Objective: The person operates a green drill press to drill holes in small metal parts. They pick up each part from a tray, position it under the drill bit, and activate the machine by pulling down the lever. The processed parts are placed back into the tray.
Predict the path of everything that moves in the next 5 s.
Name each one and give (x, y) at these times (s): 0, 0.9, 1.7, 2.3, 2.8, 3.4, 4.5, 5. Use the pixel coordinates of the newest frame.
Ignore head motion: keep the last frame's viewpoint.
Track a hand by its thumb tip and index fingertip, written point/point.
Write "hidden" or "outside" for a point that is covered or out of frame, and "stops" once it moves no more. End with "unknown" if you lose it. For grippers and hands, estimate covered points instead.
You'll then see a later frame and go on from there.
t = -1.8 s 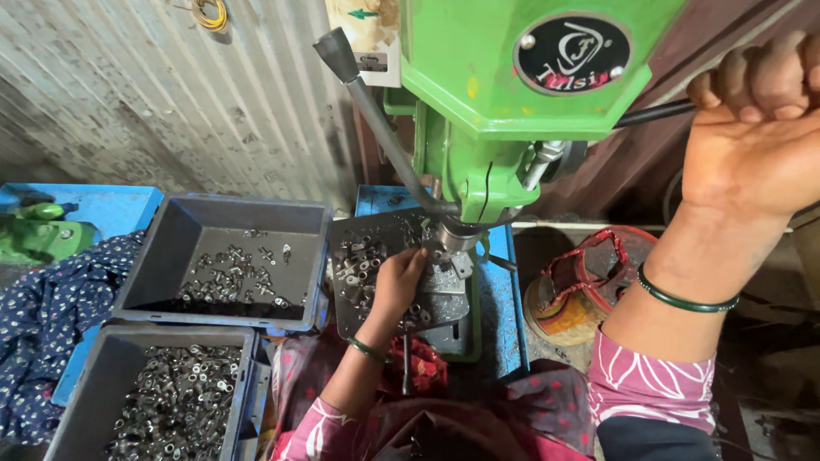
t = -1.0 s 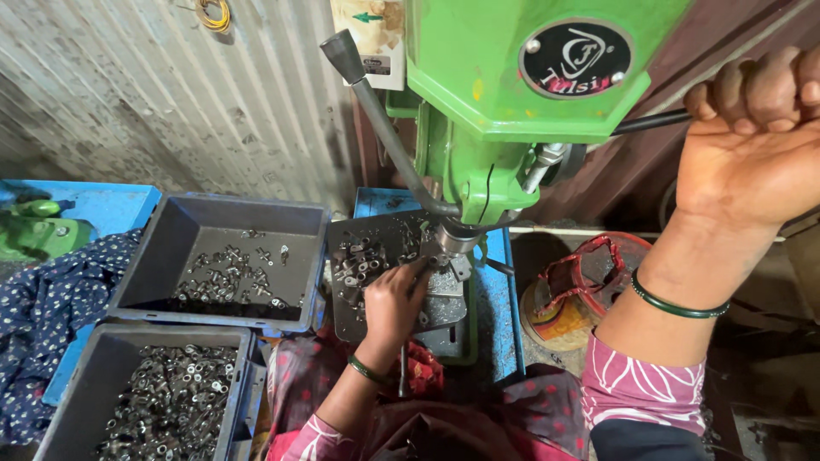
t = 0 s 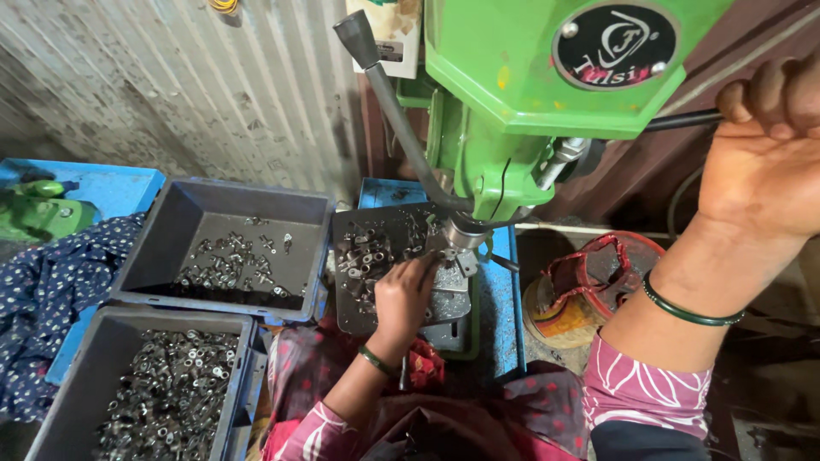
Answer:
black drill press feed lever: (712, 117) (677, 228) (736, 69) (697, 229) (702, 234) (733, 108) (711, 113) (705, 147)
left hand: (438, 266)/(435, 255) (430, 263)/(433, 250) (440, 262)/(439, 250) (436, 262)/(436, 251) (437, 267)/(435, 258) (333, 253)/(323, 234) (432, 271)/(426, 256) (439, 264)/(433, 253)
right hand: outside/(798, 138) outside/(739, 304) outside outside/(762, 301) outside/(770, 320) outside/(817, 151) outside/(807, 144) outside/(801, 193)

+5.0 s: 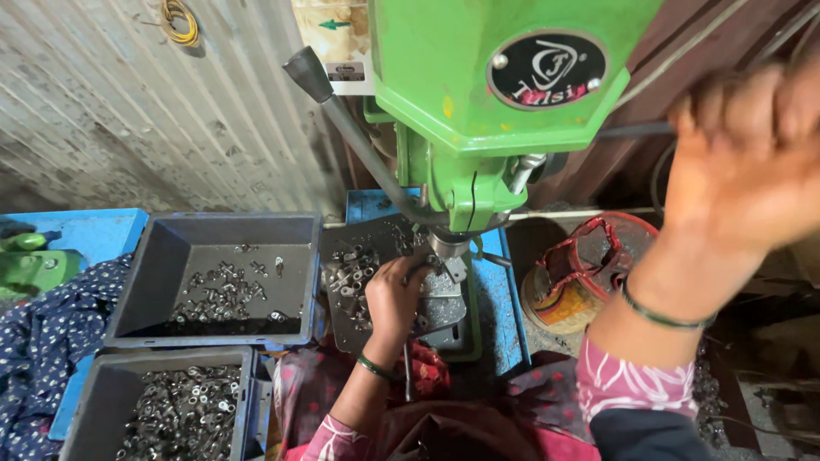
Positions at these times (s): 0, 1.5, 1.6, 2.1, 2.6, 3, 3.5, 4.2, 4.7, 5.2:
black drill press feed lever: (669, 128) (672, 92) (675, 91) (683, 91) (675, 160) (655, 218) (654, 214) (687, 90) stops
left hand: (428, 269)/(420, 258) (420, 274)/(414, 262) (422, 277)/(414, 263) (429, 278)/(421, 269) (436, 293)/(420, 248) (431, 295)/(416, 247) (402, 276)/(388, 250) (349, 267)/(337, 253) (391, 277)/(384, 242) (387, 261)/(381, 251)
right hand: outside/(765, 163) (818, 32)/(776, 90) (815, 36)/(775, 94) (795, 47)/(770, 111) (804, 199)/(749, 216) (813, 318)/(726, 284) outside/(729, 277) outside/(756, 111) outside/(759, 102) outside/(758, 107)

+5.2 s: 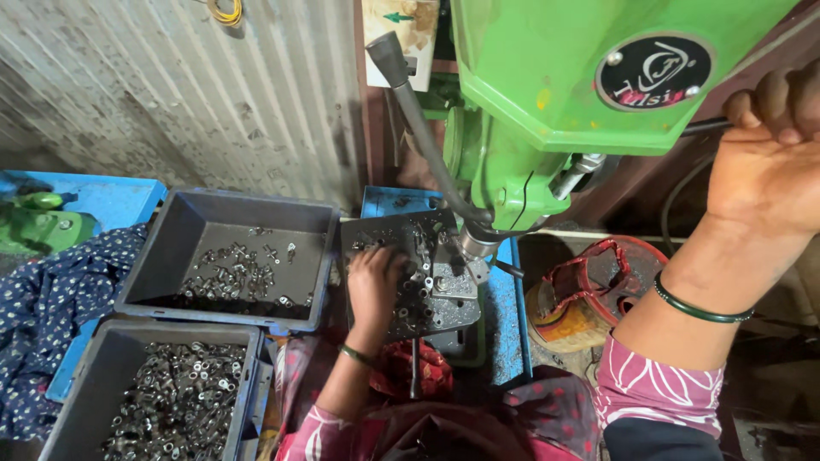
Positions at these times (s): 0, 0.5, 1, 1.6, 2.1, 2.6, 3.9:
black drill press feed lever: (728, 123) (725, 125) (713, 179) (683, 235) (685, 230) (721, 103) (681, 233)
small metal ring-ended part: hidden (443, 254) (451, 260) (451, 259) (453, 260) (434, 268) hidden
left hand: (402, 259)/(397, 248) (443, 267)/(438, 255) (443, 273)/(441, 260) (442, 271)/(438, 260) (444, 267)/(436, 261) (436, 267)/(433, 262) (441, 269)/(433, 247)
right hand: outside/(795, 144) outside/(796, 148) outside/(787, 230) outside/(738, 304) outside/(752, 296) outside outside/(739, 297)

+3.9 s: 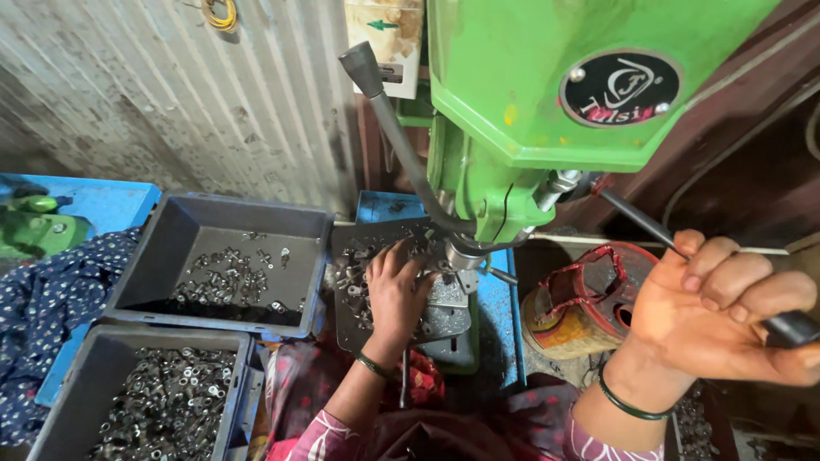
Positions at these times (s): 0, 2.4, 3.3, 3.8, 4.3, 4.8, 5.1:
black drill press feed lever: (674, 243) hidden (711, 108) (683, 216) (686, 222) (690, 229) (693, 234)
left hand: (434, 276)/(425, 254) (436, 266)/(434, 252) (444, 262)/(439, 251) (441, 261)/(441, 253) stops

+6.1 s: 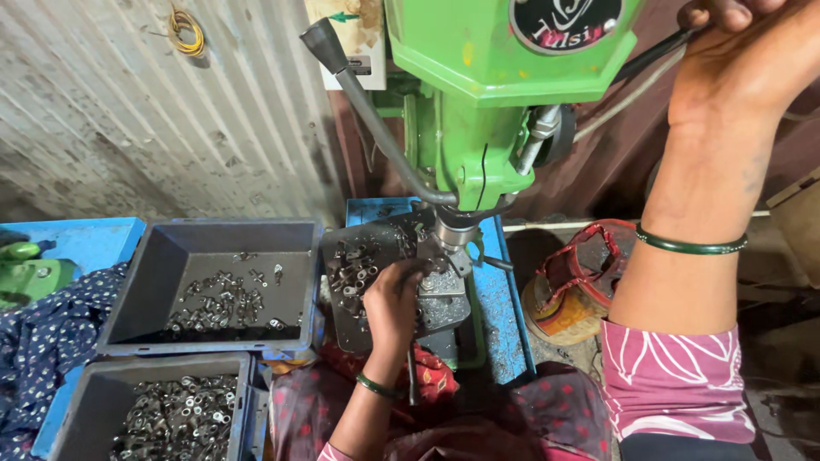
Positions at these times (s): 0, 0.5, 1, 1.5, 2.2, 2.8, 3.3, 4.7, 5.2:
black drill press feed lever: (679, 38) (677, 41) (676, 40) (672, 44) (654, 189) (674, 115) (673, 51) (670, 54) (667, 52)
small metal ring-ended part: hidden hidden hidden hidden hidden hidden hidden (397, 259) (437, 255)
left hand: (416, 275)/(415, 262) (421, 273)/(418, 262) (418, 271)/(418, 260) (420, 272)/(421, 259) (427, 277)/(425, 250) (412, 280)/(404, 258) (366, 267)/(356, 260) (396, 256)/(396, 245) (425, 271)/(422, 254)
right hand: outside/(768, 13) outside/(771, 2) outside/(765, 8) outside/(758, 15) (799, 246)/(712, 254) outside/(761, 132) outside/(756, 21) (791, 14)/(758, 37) (785, 21)/(754, 39)

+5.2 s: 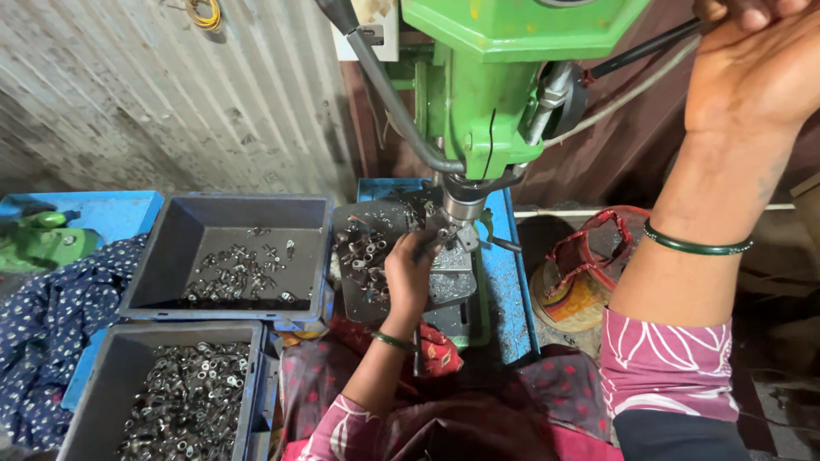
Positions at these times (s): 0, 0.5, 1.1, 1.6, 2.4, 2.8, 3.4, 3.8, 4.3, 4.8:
black drill press feed lever: (689, 28) (671, 163) (672, 165) hidden hidden (680, 43) (661, 165) (685, 116) (683, 40) (675, 41)
left hand: (433, 250)/(430, 234) (425, 249)/(403, 220) (360, 254)/(335, 236) (430, 235)/(428, 238) (433, 247)/(429, 234) (431, 237)/(432, 228) (432, 238)/(431, 227) (436, 244)/(435, 236) (337, 236)/(317, 228) (347, 230)/(336, 219)
right hand: outside/(783, 14) (788, 190)/(752, 191) (793, 190)/(763, 185) unknown

